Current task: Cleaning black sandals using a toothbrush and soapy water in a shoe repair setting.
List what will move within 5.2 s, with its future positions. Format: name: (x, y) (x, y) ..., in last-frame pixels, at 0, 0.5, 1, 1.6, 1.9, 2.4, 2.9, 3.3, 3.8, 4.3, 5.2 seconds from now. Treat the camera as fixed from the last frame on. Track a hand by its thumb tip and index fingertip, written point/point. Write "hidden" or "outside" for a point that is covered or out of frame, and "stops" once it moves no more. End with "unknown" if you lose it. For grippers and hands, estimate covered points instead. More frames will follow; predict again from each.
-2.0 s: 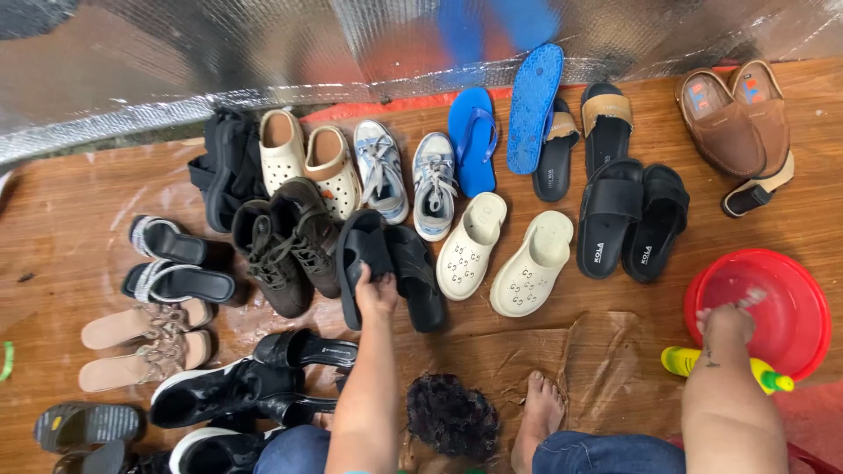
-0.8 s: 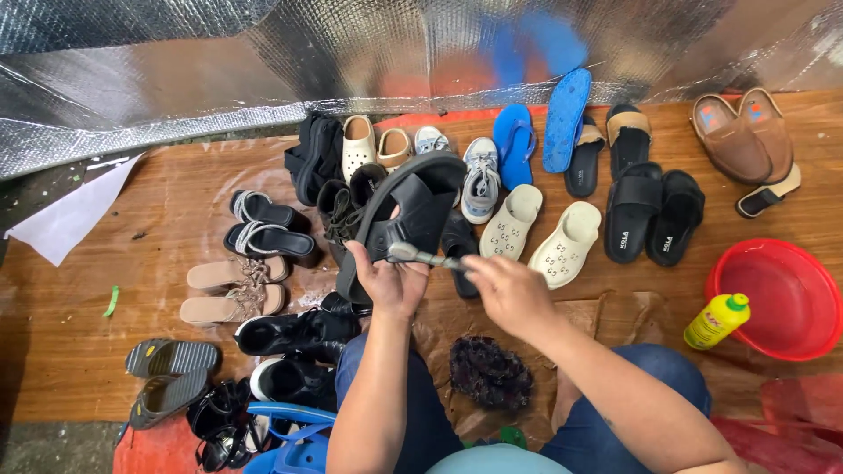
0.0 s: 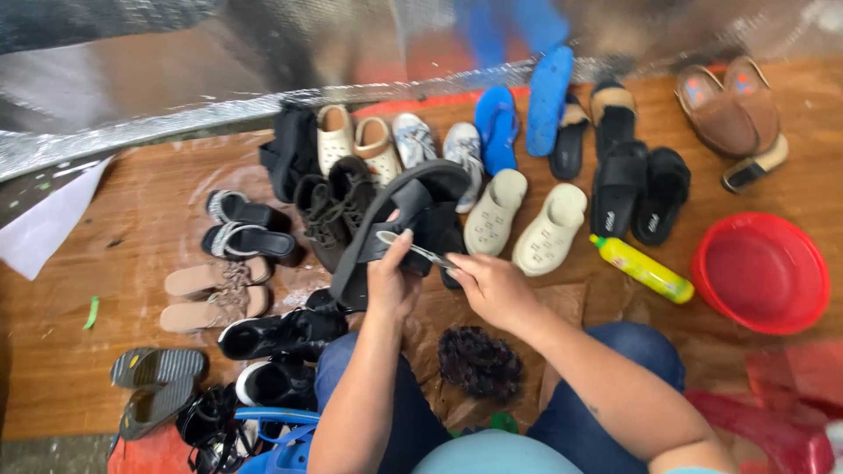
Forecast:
black cross-strap platform sandal: (402, 224) (376, 232) (369, 224) (351, 232) (352, 233) (352, 236) (353, 235) (359, 201) (358, 196) (371, 199) (391, 204)
toothbrush: (421, 252) (406, 260) (392, 247) (377, 253) (380, 252) (383, 252) (382, 251) (398, 219) (433, 205) (430, 226) (437, 225)
yellow dish soap bottle: (644, 270) (646, 263) (639, 298) (764, 387) (765, 388) (771, 372) (745, 375) stops
left hand: (407, 232)/(398, 213) (373, 236)/(366, 217) (362, 226)/(356, 212) (342, 233)/(337, 219) (344, 233)/(337, 219) (345, 235)/(340, 224) (344, 235)/(333, 221) (349, 205)/(344, 192) (330, 223)/(348, 188) (343, 219)/(362, 193) (337, 234)/(377, 196)
right hand: (452, 270)/(443, 254) (613, 251)/(635, 231) (622, 314)/(646, 286) (749, 361)/(770, 409) (745, 385)/(731, 394) (696, 375)/(695, 370) (698, 332)/(695, 350) (544, 237)/(551, 202) (461, 241)/(454, 221) (464, 249)/(453, 224) (458, 255)/(447, 237)

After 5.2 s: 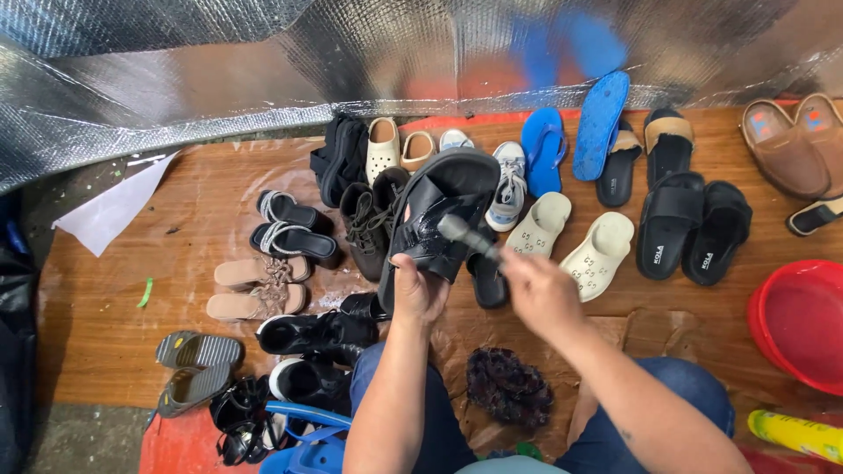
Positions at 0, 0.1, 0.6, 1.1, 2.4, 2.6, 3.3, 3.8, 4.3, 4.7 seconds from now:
black cross-strap platform sandal: (439, 220) (440, 219) (426, 220) (424, 218) (452, 232) (479, 239) (436, 228) (443, 231) (437, 231) (421, 220)
toothbrush: (479, 244) (474, 241) (497, 217) (489, 227) (525, 256) (515, 238) (468, 253) (467, 251) (475, 242) (457, 274)
left hand: (385, 245)/(425, 211) (382, 244)/(424, 214) (403, 239)/(424, 217) (383, 246)/(416, 219) (386, 238)/(426, 212) (418, 243)/(455, 222) (375, 234)/(426, 208) (383, 236)/(432, 214) (372, 245)/(438, 216) (417, 277)/(438, 238)
right hand: (499, 276)/(489, 256) (501, 273)/(491, 252) (507, 258)/(500, 237) (500, 265)/(492, 249) (530, 241)/(507, 233) (501, 248)/(507, 250) (487, 276)/(484, 269) (481, 282)/(478, 269) (488, 277)/(485, 273) (492, 282)/(487, 278)

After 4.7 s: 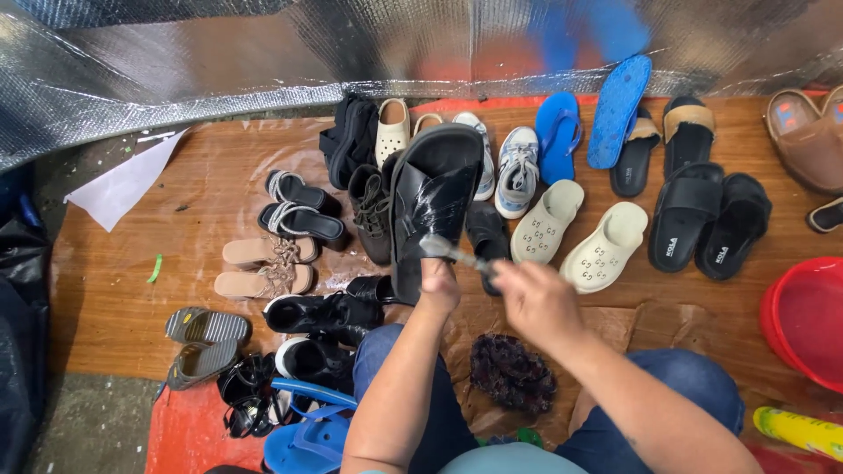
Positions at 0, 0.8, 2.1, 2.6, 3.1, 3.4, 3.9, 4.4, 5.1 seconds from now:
black cross-strap platform sandal: (433, 204) (446, 213) (429, 212) (441, 217) (439, 217) (454, 216) (484, 234) (488, 224) (414, 237)
toothbrush: (468, 259) (502, 215) (496, 233) (517, 214) (469, 267) (488, 264) (573, 198) (576, 190) (479, 240)
left hand: (427, 261)/(450, 223) (432, 268)/(454, 241) (363, 220)/(418, 196) (492, 247)/(490, 232) (484, 244)/(486, 211) (499, 253)/(503, 218) (543, 275)/(535, 272) (397, 243)/(469, 198) (457, 230)/(450, 206)
right hand: (504, 268)/(499, 264) (518, 245)/(514, 234) (507, 259)/(505, 247) (531, 249)/(525, 232) (503, 281)/(495, 268) (518, 269)/(515, 253) (546, 215)/(553, 218) (564, 209)/(558, 221) (502, 272)/(494, 252)

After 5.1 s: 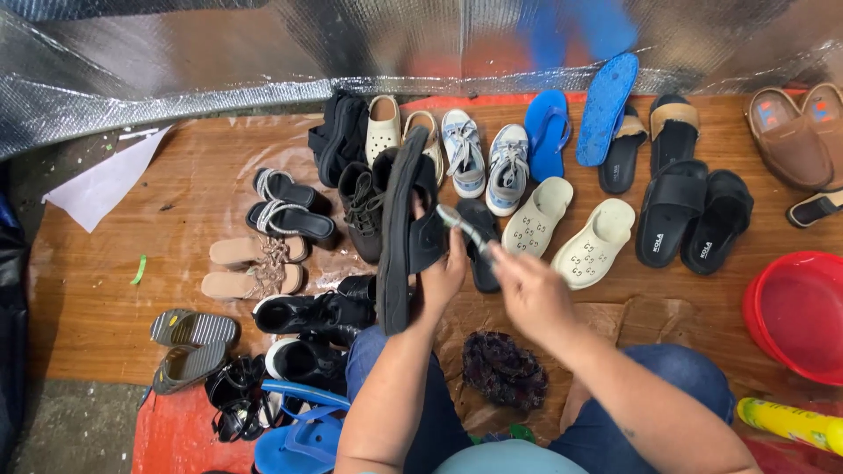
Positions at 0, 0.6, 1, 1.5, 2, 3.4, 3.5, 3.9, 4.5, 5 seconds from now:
black cross-strap platform sandal: (408, 230) (398, 228) (412, 231) (410, 232) (406, 231) (426, 231) (425, 231) (438, 241) stops
toothbrush: (473, 234) (440, 283) (465, 250) (475, 241) (461, 265) (503, 204) (485, 219) (515, 199) (498, 215) (452, 269)
left hand: (451, 223)/(444, 199) (462, 241)/(451, 226) (467, 235)/(448, 215) (463, 236)/(450, 219) (452, 233)/(444, 211) (463, 236)/(448, 197) (466, 236)/(452, 196) (482, 242)/(476, 203) (485, 247)/(487, 211) (477, 240)/(479, 201)
right hand: (496, 266)/(488, 246) (483, 295)/(468, 276) (496, 281)/(482, 256) (501, 275)/(486, 254) (493, 286)/(479, 270) (522, 241)/(516, 217) (517, 244)/(508, 223) (528, 238)/(518, 222) (521, 253)/(511, 247) (502, 274)/(487, 259)

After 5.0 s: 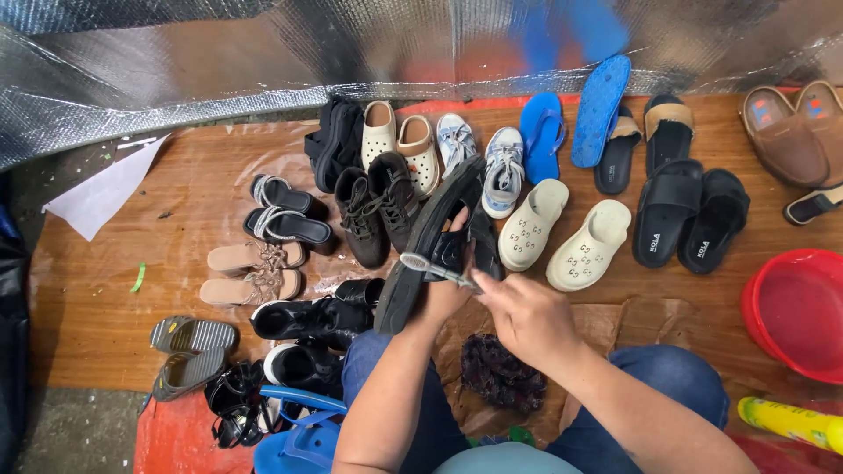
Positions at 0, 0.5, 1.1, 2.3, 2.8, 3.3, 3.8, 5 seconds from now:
black cross-strap platform sandal: (429, 244) (434, 249) (429, 246) (429, 244) (435, 249) (432, 249) (413, 236) (419, 229)
toothbrush: (447, 274) (513, 199) (499, 217) (476, 232) (493, 212) (511, 195) (486, 214) (509, 215)
left hand: (470, 245)/(470, 206) (476, 244)/(480, 211) (473, 239)/(477, 233) (471, 252)/(472, 223) (483, 248)/(487, 217) (476, 249)/(473, 216) (451, 239)/(438, 207) (419, 220)/(416, 202)
right hand: (496, 278)/(481, 263) (528, 244)/(519, 227) (519, 260)/(508, 246) (502, 260)/(490, 243) (509, 246)/(505, 226) (519, 234)/(514, 215) (504, 243)/(501, 223) (539, 227)/(536, 212)

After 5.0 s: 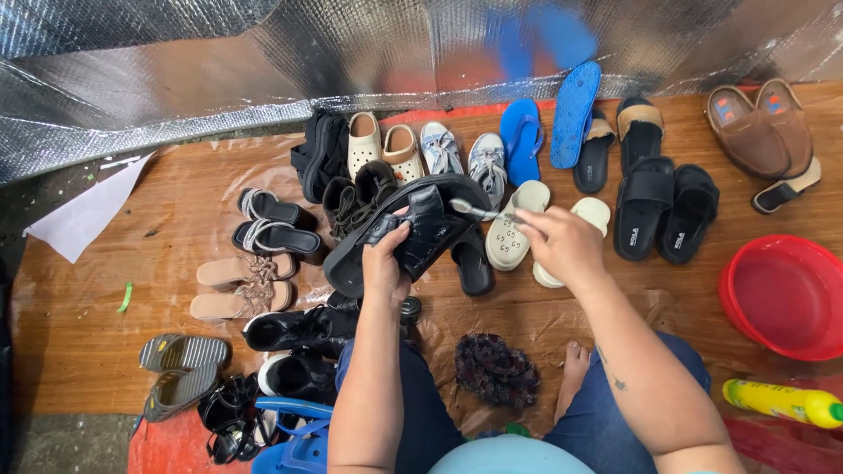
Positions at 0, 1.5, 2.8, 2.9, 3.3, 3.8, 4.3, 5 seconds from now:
black cross-strap platform sandal: (408, 232) (393, 211) (330, 197) (346, 187) (328, 198) (365, 191) (320, 197) (342, 193)
toothbrush: (494, 215) (499, 266) (448, 250) (448, 263) (435, 279) (452, 285) (452, 248) (441, 284)
left hand: (408, 222)/(404, 205) (428, 262)/(450, 233) (355, 237)/(382, 208) (367, 239)/(387, 204) (343, 237)/(385, 183) (346, 237)/(375, 191) (340, 237)/(368, 200) (347, 232)/(379, 192)
right hand: (523, 224)/(519, 210) (472, 260)/(467, 275) (470, 279)/(458, 264) (466, 283)/(455, 265) (456, 299)/(448, 290) (467, 296)/(456, 281) (476, 284)/(462, 263) (466, 291)/(448, 275)

